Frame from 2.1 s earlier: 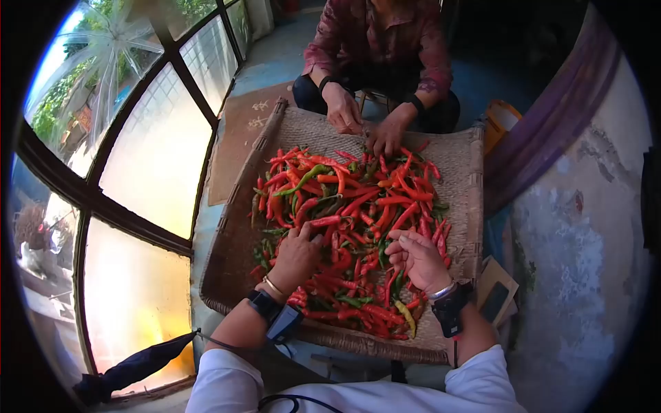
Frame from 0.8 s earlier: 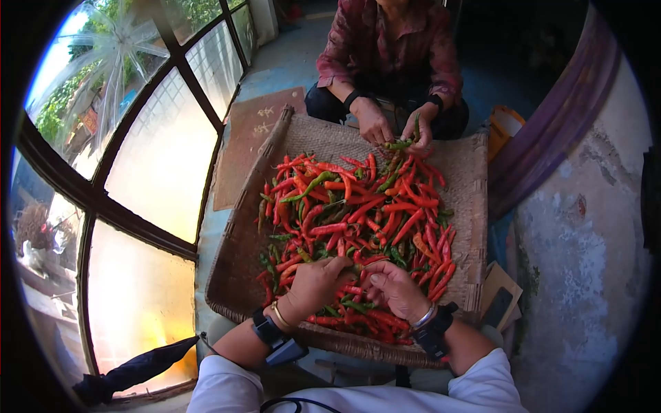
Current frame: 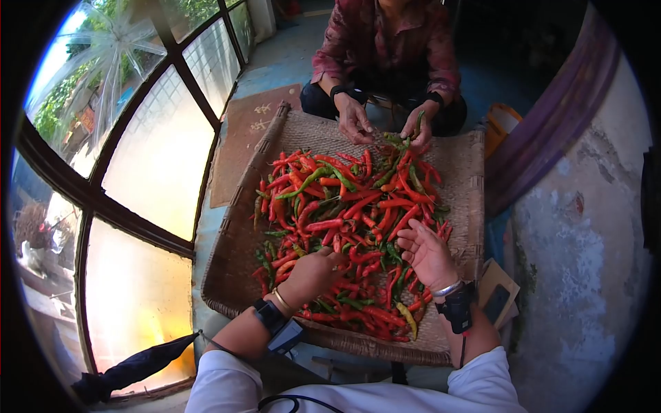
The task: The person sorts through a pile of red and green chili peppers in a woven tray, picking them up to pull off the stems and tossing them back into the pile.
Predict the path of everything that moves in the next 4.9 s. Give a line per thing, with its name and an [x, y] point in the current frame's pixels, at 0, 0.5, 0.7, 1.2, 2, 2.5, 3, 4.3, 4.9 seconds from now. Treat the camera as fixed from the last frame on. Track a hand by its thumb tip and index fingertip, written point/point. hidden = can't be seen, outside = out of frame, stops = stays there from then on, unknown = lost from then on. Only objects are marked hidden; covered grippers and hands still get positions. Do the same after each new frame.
small red chili pepper: hidden hidden [360, 261] [367, 272] hidden hidden hidden hidden hidden
plump red chili pepper: [324, 224] [324, 224] [324, 224] [324, 224] [324, 224] [332, 225] [363, 255] hidden hidden
left hand: [341, 271]/[343, 256] [335, 277]/[338, 271] [349, 278]/[350, 267] [361, 294]/[364, 259] [318, 250]/[315, 231] [318, 246]/[316, 225] [349, 267]/[341, 263] [328, 264]/[329, 248] [357, 271]/[362, 260]
right hand: [424, 228]/[413, 222] [385, 258]/[376, 256] [369, 273]/[364, 269] [356, 283]/[357, 283] [418, 232]/[408, 228] [386, 257]/[376, 256] [372, 268]/[365, 267] [404, 242]/[395, 239] [368, 272]/[365, 263]

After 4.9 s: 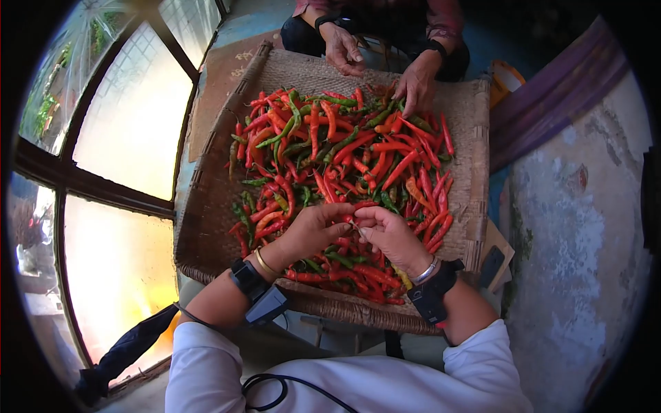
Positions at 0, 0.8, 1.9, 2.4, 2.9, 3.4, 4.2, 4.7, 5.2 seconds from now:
red chili pepper: [351, 217] [396, 180] hidden hidden hidden hidden hidden hidden hidden
orange-red chili pepper: [329, 190] [332, 203] [357, 224] hidden hidden hidden hidden hidden hidden
curved red chili pepper: hidden hidden hidden hidden [342, 216] [355, 230] hidden hidden hidden
left hand: [348, 225]/[353, 211] [324, 214]/[325, 200] [342, 241]/[344, 226] [284, 193]/[288, 185] [320, 213]/[317, 208] [330, 223]/[329, 218] [307, 198]/[312, 167] [311, 149]/[309, 108] [291, 185]/[291, 180]
right hand: [362, 227]/[357, 216] [425, 178]/[421, 175] [375, 216]/[374, 213] [404, 190]/[393, 185] [368, 221]/[360, 212] [371, 219]/[372, 219] [367, 227]/[366, 212] [361, 235]/[357, 224] [359, 236]/[356, 226]

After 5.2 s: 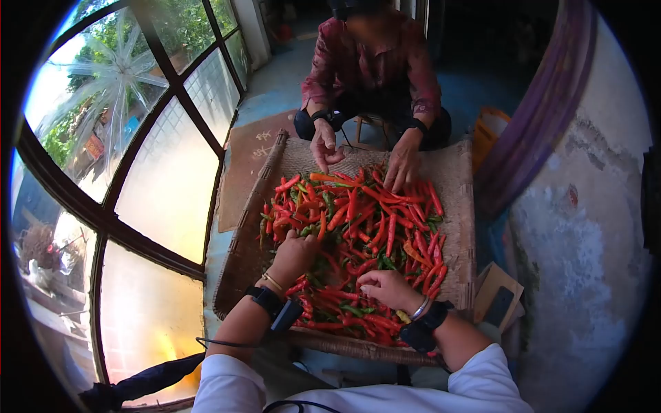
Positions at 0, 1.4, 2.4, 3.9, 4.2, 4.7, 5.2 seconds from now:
dark green chili pepper: hidden [372, 292] [383, 264] [358, 281] [397, 225] [416, 194] [416, 194]
long red chili pepper: hidden [374, 235] [374, 235] [374, 235] [374, 235] [386, 245] [357, 267]
left hand: [309, 253]/[309, 249] [359, 303]/[350, 296] [356, 300]/[356, 291] [347, 277]/[354, 280] [327, 255]/[332, 259] [351, 275]/[354, 278] [361, 286]/[364, 274]
right hand: [362, 288]/[360, 281] [363, 287]/[361, 285] [381, 276]/[386, 260] [373, 267]/[364, 270] [419, 226]/[410, 222] [395, 264]/[397, 245] [369, 277]/[364, 258]

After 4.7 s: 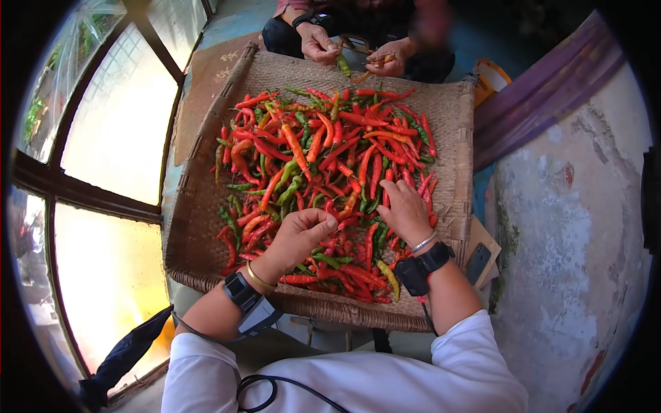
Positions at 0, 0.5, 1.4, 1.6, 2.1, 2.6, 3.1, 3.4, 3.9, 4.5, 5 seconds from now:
long red chili pepper: [387, 189] [356, 223] [342, 233] [367, 211] hidden hidden hidden hidden hidden hidden hidden
orange chili pepper: hidden [352, 236] [324, 226] [319, 219] [346, 241] [358, 223] hidden hidden hidden hidden hidden
long light green chili pepper: [289, 191] [289, 191] [289, 191] [289, 191] [289, 191] [289, 191] [289, 191] [287, 200] [305, 193] [340, 234] [354, 233]
left hand: [333, 222]/[336, 225] [345, 237]/[347, 221] [342, 236]/[344, 235] [339, 233]/[340, 233] [347, 262]/[339, 256] [321, 230]/[317, 228] [281, 192]/[276, 168] [291, 206]/[286, 179] [303, 210]/[294, 201] [341, 262]/[336, 254] [316, 220]/[322, 221]
right hand: [382, 208]/[386, 185] [357, 227]/[349, 200] [338, 254]/[339, 254] [361, 219]/[358, 221] [336, 252]/[338, 236] [375, 210]/[378, 213] [397, 188]/[385, 179] [365, 220]/[353, 216] [354, 228]/[345, 225] [337, 243]/[334, 244] [360, 219]/[355, 218]

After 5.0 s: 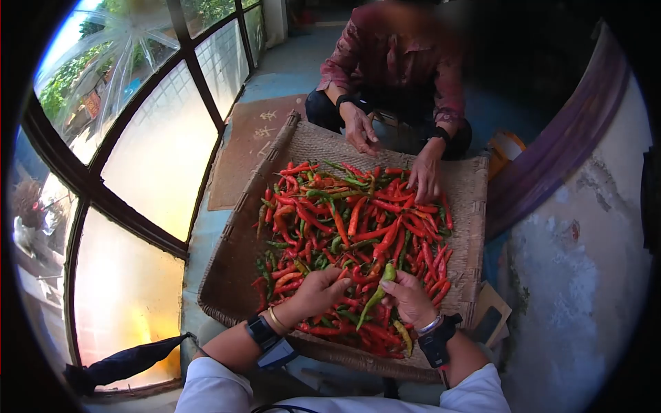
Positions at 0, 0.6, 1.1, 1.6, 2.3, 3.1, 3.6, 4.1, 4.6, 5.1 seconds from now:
long light green chili pepper: [378, 292] [374, 288] [417, 208] [402, 198] [402, 198] hidden hidden hidden hidden hidden
long orange chili pepper: [342, 275] [349, 297] [343, 284] [341, 307] [401, 250] hidden hidden hidden hidden hidden
left hand: [347, 280]/[351, 282] [365, 306]/[365, 301] [358, 282]/[362, 290] [321, 263]/[338, 282] [343, 273]/[347, 277] [334, 290]/[336, 273] [359, 305]/[369, 268] [366, 312]/[372, 279] [336, 281]/[335, 273] [325, 292]/[332, 274]
right hand: [384, 282]/[380, 280] [377, 287]/[370, 285] [425, 253]/[413, 238] [351, 324]/[336, 311] [420, 254]/[414, 244] [376, 290]/[368, 288] [362, 301]/[358, 296] [371, 294]/[371, 294] [444, 243]/[440, 230] [389, 277]/[381, 272]

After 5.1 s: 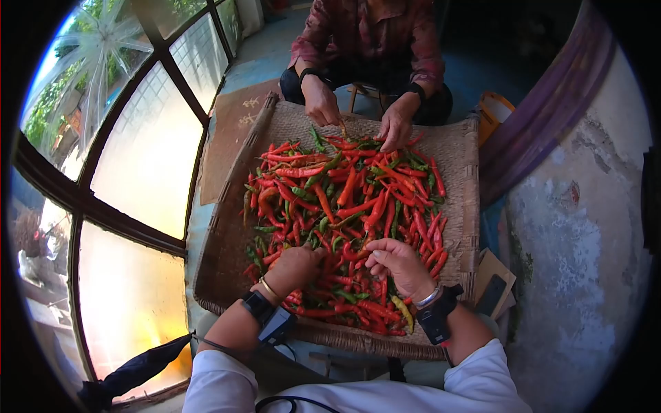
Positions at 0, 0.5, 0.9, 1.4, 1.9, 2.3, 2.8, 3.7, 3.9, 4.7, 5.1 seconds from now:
olive green chili pepper: hidden hidden [363, 272] [412, 203] [410, 193] stops
slim red chili pepper: hidden hidden hidden hidden hidden [339, 244] [363, 250] hidden hidden hidden hidden
long tapered red chili pepper: hidden hidden hidden hidden hidden hidden hidden hidden hidden [355, 275] [383, 229]
left hand: [317, 272]/[322, 253] [326, 278]/[325, 269] [350, 283]/[346, 275] [334, 263]/[333, 254] [324, 240]/[327, 215] [341, 249]/[342, 245] [359, 279]/[364, 240] [345, 295]/[350, 275] [341, 296]/[344, 282] [355, 285]/[352, 275] [354, 280]/[352, 277]
right hand: [378, 251]/[369, 247] [368, 262]/[359, 259] [353, 273]/[349, 267] [424, 211]/[414, 209] [379, 245]/[371, 243] [370, 256]/[361, 255] [358, 267]/[353, 262] [375, 251]/[366, 244] [356, 276]/[350, 271] [358, 271]/[358, 270] [418, 215]/[413, 222]

